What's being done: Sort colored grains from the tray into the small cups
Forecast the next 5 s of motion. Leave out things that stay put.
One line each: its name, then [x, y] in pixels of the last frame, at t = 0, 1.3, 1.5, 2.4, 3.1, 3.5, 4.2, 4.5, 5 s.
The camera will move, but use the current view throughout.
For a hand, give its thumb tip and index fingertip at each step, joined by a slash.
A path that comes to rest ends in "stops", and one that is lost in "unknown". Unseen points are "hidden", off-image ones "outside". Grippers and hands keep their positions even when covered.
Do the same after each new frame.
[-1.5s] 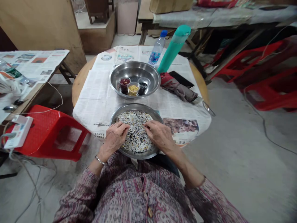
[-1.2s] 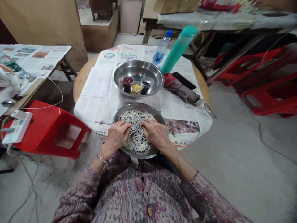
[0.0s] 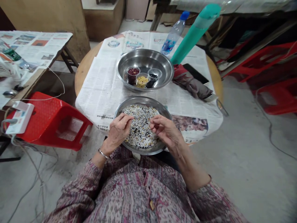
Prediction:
right hand: [152, 121]/[154, 121] [139, 135]/[134, 134] [147, 128]/[142, 126] [148, 123]/[147, 123] [154, 85]/[152, 84] [148, 71]/[145, 71] [136, 121]/[136, 114] [135, 122]/[132, 122] [138, 121]/[134, 120]

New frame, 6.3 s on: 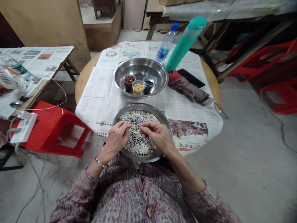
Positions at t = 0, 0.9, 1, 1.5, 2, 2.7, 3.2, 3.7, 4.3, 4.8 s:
left hand: [128, 128]/[133, 127] [139, 135]/[141, 133] [136, 133]/[137, 130] [134, 129]/[138, 127] [135, 129]/[139, 126] [134, 127]/[138, 126] [136, 126]/[140, 126] [135, 129]/[138, 125] [135, 127]/[138, 126] [130, 123]/[132, 122]
right hand: [139, 127]/[138, 127] [141, 129]/[139, 128] [143, 128]/[139, 128] [141, 130]/[136, 129] [140, 132]/[134, 131] [141, 129]/[137, 128] [144, 128]/[136, 125] [147, 126]/[142, 126] [141, 129]/[134, 128] [144, 126]/[140, 126]

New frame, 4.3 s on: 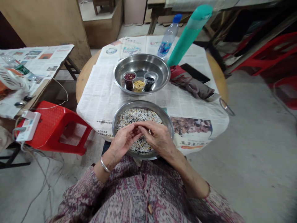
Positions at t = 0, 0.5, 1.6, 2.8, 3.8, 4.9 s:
left hand: [135, 125]/[138, 124] [130, 121]/[132, 120] [133, 126]/[132, 122] [134, 126]/[136, 123] [125, 124]/[127, 122] [128, 125]/[129, 123]
right hand: [141, 127]/[134, 126] [145, 124]/[140, 124] [141, 130]/[138, 130] [142, 128]/[139, 128] [132, 129]/[129, 128] [138, 128]/[135, 129]

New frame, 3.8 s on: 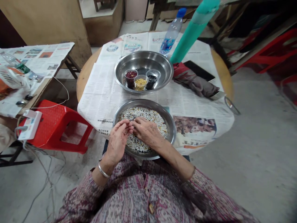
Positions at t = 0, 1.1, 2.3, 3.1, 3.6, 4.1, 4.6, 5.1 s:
left hand: [127, 123]/[128, 121] [130, 124]/[131, 122] [130, 124]/[132, 123] [131, 123]/[134, 120] [134, 123]/[138, 121] [133, 123]/[138, 121] [133, 122]/[138, 120] [133, 121]/[138, 118]
right hand: [133, 128]/[131, 127] [139, 127]/[136, 128] [137, 131]/[134, 132] [141, 126]/[137, 127] [142, 126]/[136, 124] [141, 128]/[137, 128] [141, 129]/[137, 130] [141, 131]/[137, 133]

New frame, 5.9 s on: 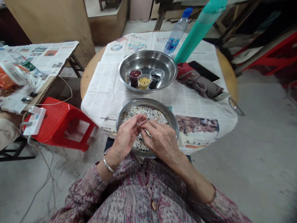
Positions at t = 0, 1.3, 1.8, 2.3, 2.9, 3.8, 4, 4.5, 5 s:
small handful of yellow grains: hidden [135, 107] [139, 96] [143, 90] [133, 67] [143, 71] [143, 72] hidden hidden
left hand: [137, 118]/[143, 115] [129, 97]/[135, 96] [132, 84]/[146, 82] [139, 76]/[150, 76] [128, 56]/[136, 53] [135, 60]/[148, 59] [136, 59]/[149, 59] [147, 57]/[156, 62] [152, 72]/[161, 71]
right hand: [143, 128]/[142, 130] [154, 136]/[151, 136] [154, 135]/[151, 136] [155, 134]/[151, 134] [156, 132]/[152, 133] [156, 133]/[152, 133] [156, 133]/[152, 133] stops

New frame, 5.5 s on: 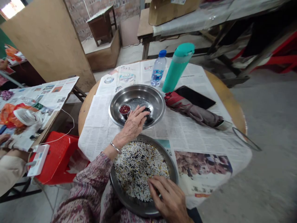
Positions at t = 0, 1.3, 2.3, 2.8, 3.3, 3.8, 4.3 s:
left hand: [146, 119]/[152, 115] [129, 141]/[135, 140] [123, 177]/[131, 176] stops
right hand: [153, 183]/[148, 181] [150, 179]/[146, 179] [151, 184]/[149, 185] [142, 150]/[142, 152] [132, 136]/[134, 138] [126, 109]/[126, 110] [125, 126]/[128, 128]

